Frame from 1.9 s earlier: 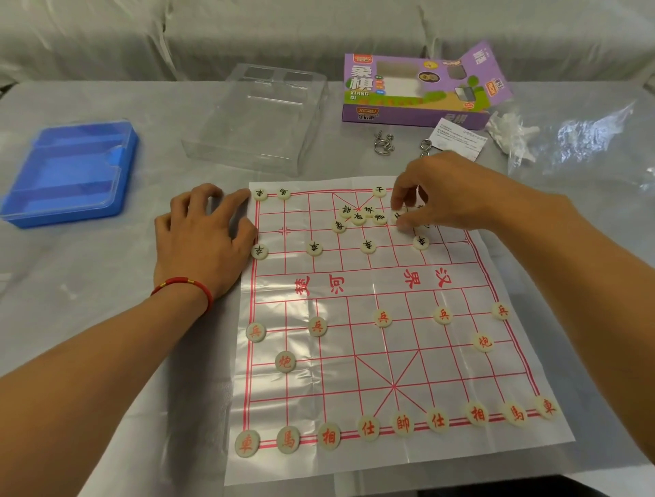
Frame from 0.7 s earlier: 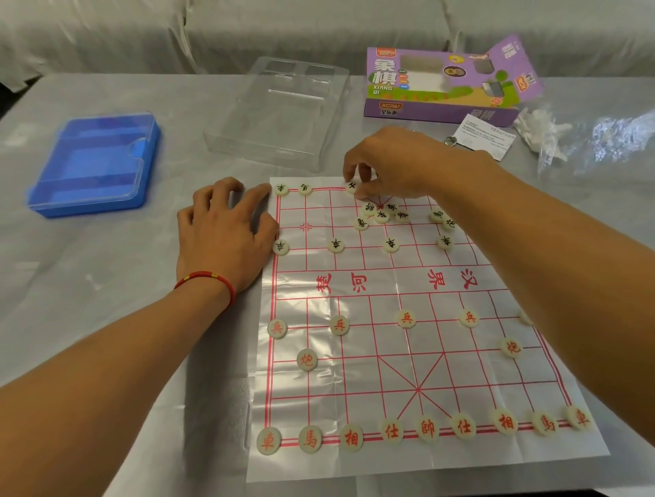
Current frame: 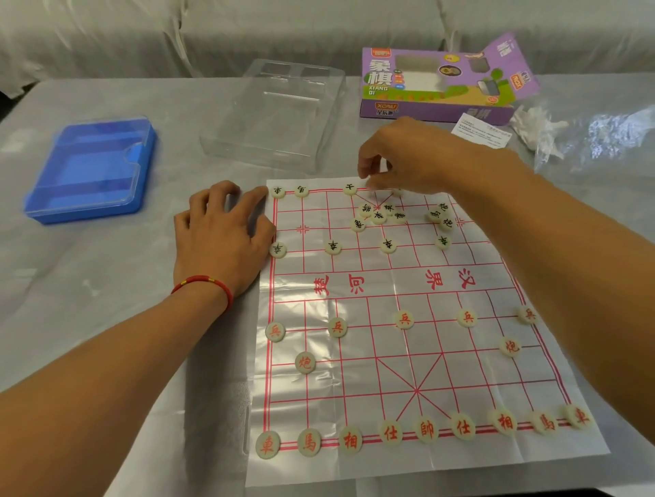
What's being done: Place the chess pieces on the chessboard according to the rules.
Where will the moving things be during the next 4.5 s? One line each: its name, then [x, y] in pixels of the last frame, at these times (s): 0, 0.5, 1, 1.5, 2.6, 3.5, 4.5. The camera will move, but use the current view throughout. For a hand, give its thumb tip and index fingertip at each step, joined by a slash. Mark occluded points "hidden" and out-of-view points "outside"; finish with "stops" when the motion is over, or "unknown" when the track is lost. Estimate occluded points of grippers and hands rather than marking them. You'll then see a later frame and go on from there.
black general chess piece: [365, 210] [365, 210] [365, 210] [363, 207] [375, 187] stops
black soldier chess piece: [388, 209] [388, 209] [388, 209] [388, 209] [388, 209] [391, 205] [495, 245]
right hand: [368, 183]/[361, 172] [362, 206]/[364, 192] [363, 202]/[362, 190] [358, 212]/[357, 196] [370, 193]/[369, 180] [397, 209]/[379, 197] [489, 254]/[480, 233]

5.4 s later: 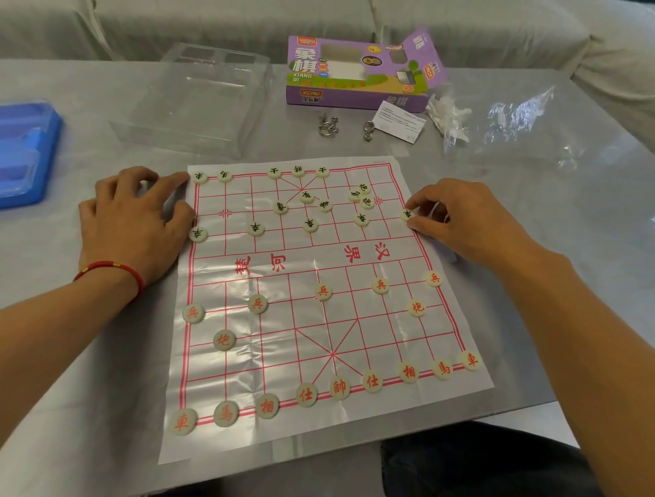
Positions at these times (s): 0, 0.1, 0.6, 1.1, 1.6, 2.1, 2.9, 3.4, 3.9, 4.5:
black cannon chess piece: [367, 203] [367, 203] [367, 203] [368, 201] [379, 201] [379, 200] [380, 199] hidden hidden hidden
black elephant chess piece: [280, 208] [280, 208] [280, 208] [280, 208] [280, 208] [280, 208] [280, 208] [280, 208] [280, 202] [251, 174]
right hand: [407, 220]/[407, 202] [402, 221]/[404, 201] [357, 223]/[360, 205] [355, 199]/[366, 186] [377, 202]/[374, 185] [377, 202]/[371, 186] [379, 206]/[374, 190] [304, 201]/[299, 186] [272, 207]/[270, 194] [255, 176]/[228, 150]

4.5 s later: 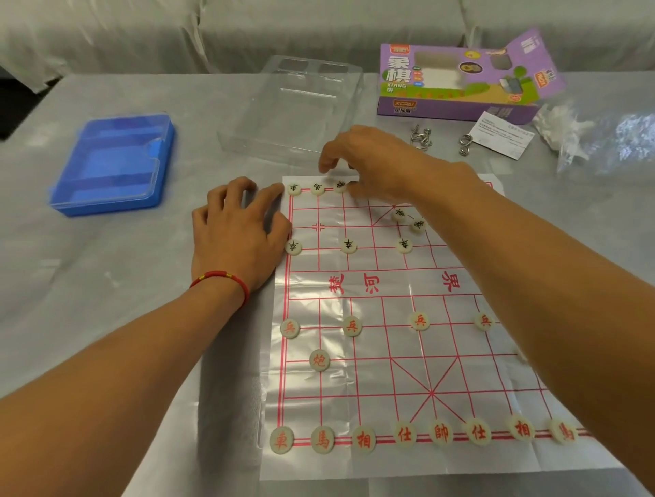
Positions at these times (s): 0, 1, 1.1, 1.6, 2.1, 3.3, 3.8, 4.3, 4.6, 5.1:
black chariot chess piece: [399, 215] [399, 215] [399, 215] [401, 215] [467, 178] [490, 185] stops
black cannon chess piece: [460, 208] [460, 208] [460, 208] [460, 208] [460, 208] [460, 208] [460, 207] [459, 205] [370, 208] [319, 221]
right hand: [346, 190]/[322, 163] [361, 168]/[348, 161] [377, 168]/[364, 163] [406, 212]/[409, 198] [461, 181]/[466, 171] [503, 179]/[505, 167] [467, 208]/[455, 196] [461, 213]/[448, 201] [364, 213]/[366, 200] [315, 225]/[318, 209]

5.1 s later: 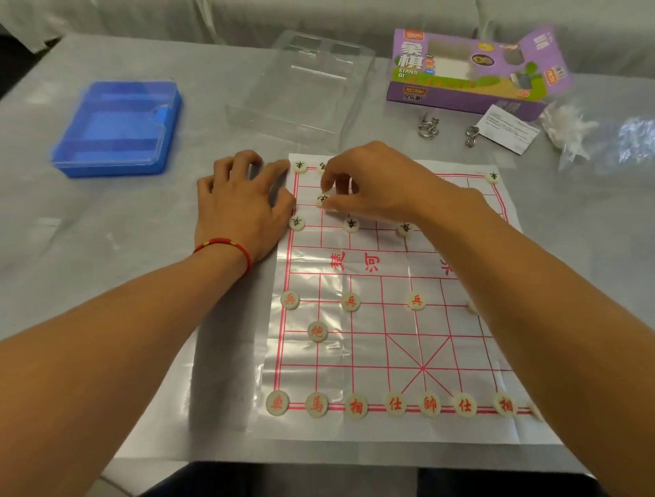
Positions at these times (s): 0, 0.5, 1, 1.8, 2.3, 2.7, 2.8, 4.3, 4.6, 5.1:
black horse chess piece: [454, 204] [454, 204] [454, 204] [469, 182] [464, 175] [465, 176] [465, 176] hidden hidden hidden
black elephant chess piece: [421, 211] [421, 211] [421, 211] [421, 211] [421, 211] [421, 211] [421, 211] [448, 193] [445, 174] [446, 174]
right hand: [320, 203]/[324, 188] [321, 205]/[321, 191] [389, 174]/[381, 159] [467, 185]/[459, 171] [474, 180]/[454, 156] [466, 178]/[461, 165] [467, 178]/[462, 166] [447, 192]/[443, 179] [440, 172]/[448, 162] [440, 171]/[449, 161]

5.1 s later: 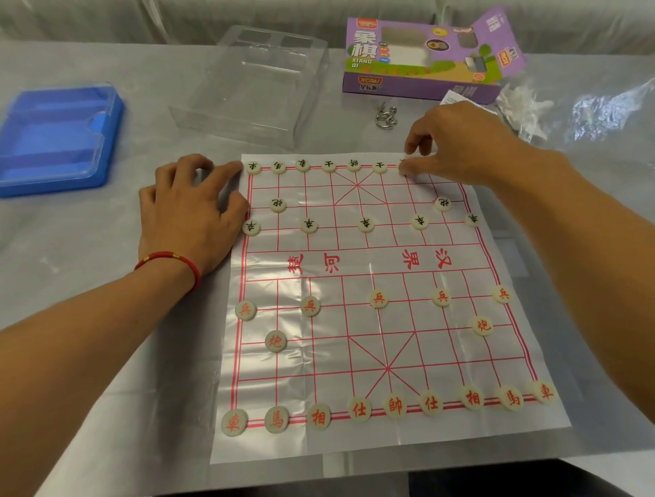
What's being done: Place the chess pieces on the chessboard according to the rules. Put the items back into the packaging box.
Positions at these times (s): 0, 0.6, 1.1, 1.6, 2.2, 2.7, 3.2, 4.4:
clear plastic tray: [252, 84] [252, 84] [252, 84] [252, 84] [252, 84] [241, 80] [180, 79] outside
left hand: [242, 189]/[232, 162] [243, 189]/[231, 162] [242, 189]/[232, 162] [238, 186]/[230, 154] [150, 197]/[139, 154] [82, 228]/[90, 194] [68, 250]/[44, 208] outside
right hand: [398, 162]/[408, 151] [378, 167]/[376, 150] [387, 156]/[383, 139] [484, 195]/[473, 183] [322, 188]/[316, 164] [253, 136]/[246, 123] [219, 108]/[211, 85] [63, 193]/[66, 155]

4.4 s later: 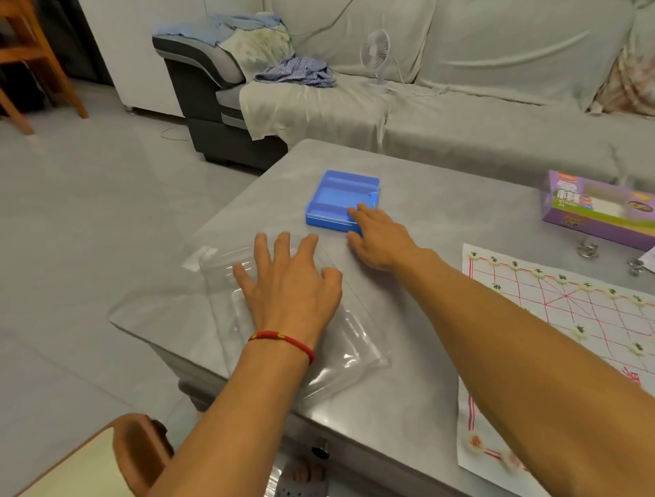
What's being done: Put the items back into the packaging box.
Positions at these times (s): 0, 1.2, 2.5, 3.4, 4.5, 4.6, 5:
clear plastic tray: [292, 320] [274, 327] stops
blue plastic case: [344, 201] [413, 230] [451, 280] [501, 266] [276, 310] [282, 318] [285, 320]
white paper slip: [649, 259] [649, 259] [649, 259] outside hidden hidden hidden
left hand: [322, 263]/[310, 227] [438, 263]/[384, 212] [428, 281]/[434, 272] [488, 261]/[474, 247] [244, 326]/[248, 312] [253, 332]/[258, 322] [256, 333]/[244, 349]
right hand: [349, 232]/[353, 211] [442, 221]/[464, 229] [614, 273]/[599, 273] outside [351, 293]/[336, 307] [348, 307]/[336, 315] [341, 313]/[336, 291]

